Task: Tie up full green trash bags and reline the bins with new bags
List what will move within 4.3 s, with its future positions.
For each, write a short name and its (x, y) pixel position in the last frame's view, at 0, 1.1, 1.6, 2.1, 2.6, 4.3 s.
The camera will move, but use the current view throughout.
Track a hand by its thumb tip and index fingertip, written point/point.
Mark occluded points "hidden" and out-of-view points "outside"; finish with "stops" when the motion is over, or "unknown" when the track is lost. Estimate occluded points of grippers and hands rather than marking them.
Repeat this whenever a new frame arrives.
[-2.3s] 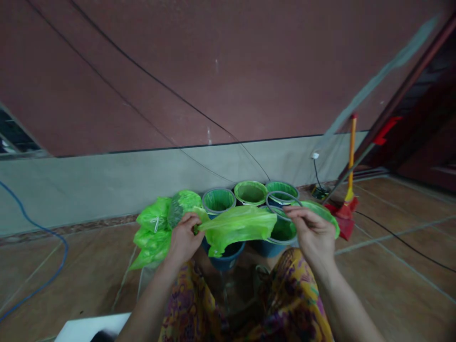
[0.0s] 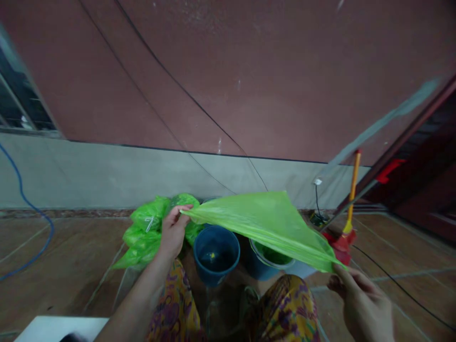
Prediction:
green trash bag: (262, 224) (260, 228) (288, 237) (363, 305) outside (237, 247)
left hand: (192, 214)/(189, 212) (204, 216)/(202, 211) (228, 222)/(230, 218) (259, 253)/(261, 226) (250, 228)/(251, 228) (181, 212)/(174, 212)
right hand: (333, 265)/(335, 269) (330, 268)/(340, 257) (233, 246)/(226, 241) (259, 240)/(253, 238) (264, 246)/(258, 233) (339, 248)/(322, 256)

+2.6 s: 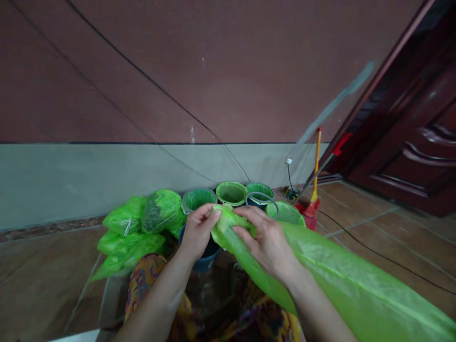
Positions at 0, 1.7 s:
green trash bag: (331, 280) (213, 232)
left hand: (223, 213)/(225, 212) (152, 209)/(145, 210)
right hand: (236, 226)/(231, 215) (300, 215)/(288, 225)

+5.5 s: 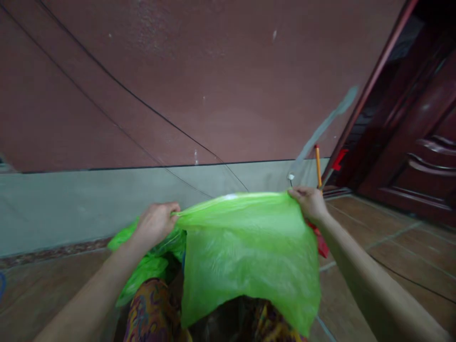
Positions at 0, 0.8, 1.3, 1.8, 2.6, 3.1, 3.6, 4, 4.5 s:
green trash bag: (249, 252) (259, 234) (243, 226) (193, 237) (179, 209) (161, 302) (168, 326) (193, 294) (207, 274)
left hand: (175, 216)/(176, 217) (202, 230)/(196, 191) (208, 213)/(206, 212) (173, 216)/(175, 208) unknown
right hand: (296, 188)/(298, 192) (272, 166)/(271, 168) (287, 157)/(288, 149) (231, 298)/(229, 282) (252, 188)/(251, 184) (227, 247)/(223, 249) (232, 284)/(239, 267) (256, 255)/(254, 247) (263, 245)/(258, 239)

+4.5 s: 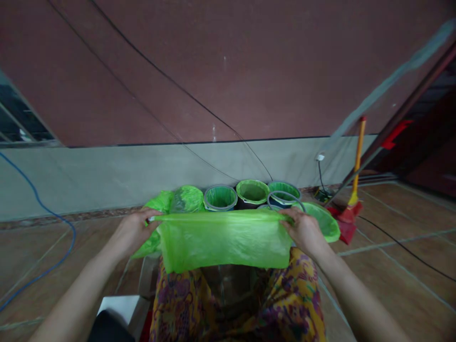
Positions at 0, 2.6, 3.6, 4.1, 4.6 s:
green trash bag: (224, 239) (222, 238) (227, 230) stops
right hand: (282, 220)/(276, 214) (232, 229)/(230, 228) (245, 241)/(242, 237) (229, 225)/(230, 220) (244, 216)/(243, 221)

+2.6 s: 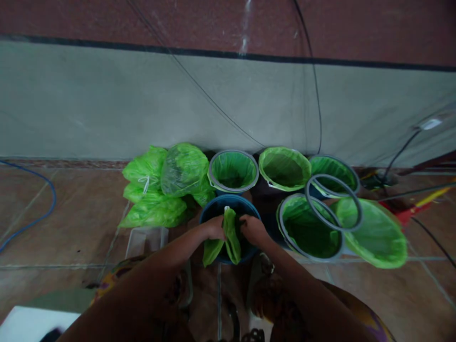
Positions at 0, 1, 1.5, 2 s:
green trash bag: (227, 236) (236, 231) stops
right hand: (243, 227)/(239, 221) (261, 253)/(256, 240) (240, 225)/(242, 214) (266, 212)/(262, 218)

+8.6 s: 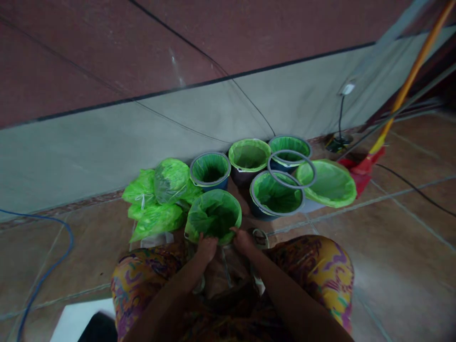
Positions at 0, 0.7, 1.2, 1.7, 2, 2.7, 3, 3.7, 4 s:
left hand: (213, 243)/(218, 244) (214, 246)/(218, 237) (214, 248)/(217, 246) (200, 235)/(201, 229) (202, 251)/(208, 246) (203, 251)/(208, 253) (203, 252)/(206, 252) (199, 248)/(203, 241) (224, 247)/(224, 245)
right hand: (236, 239)/(229, 230) (235, 237)/(230, 238) (227, 240)/(226, 241) (221, 246)/(214, 240) (227, 244)/(226, 245) (222, 234)/(221, 235) (217, 254)/(215, 250) (231, 238)/(229, 236) (244, 238)/(243, 238)

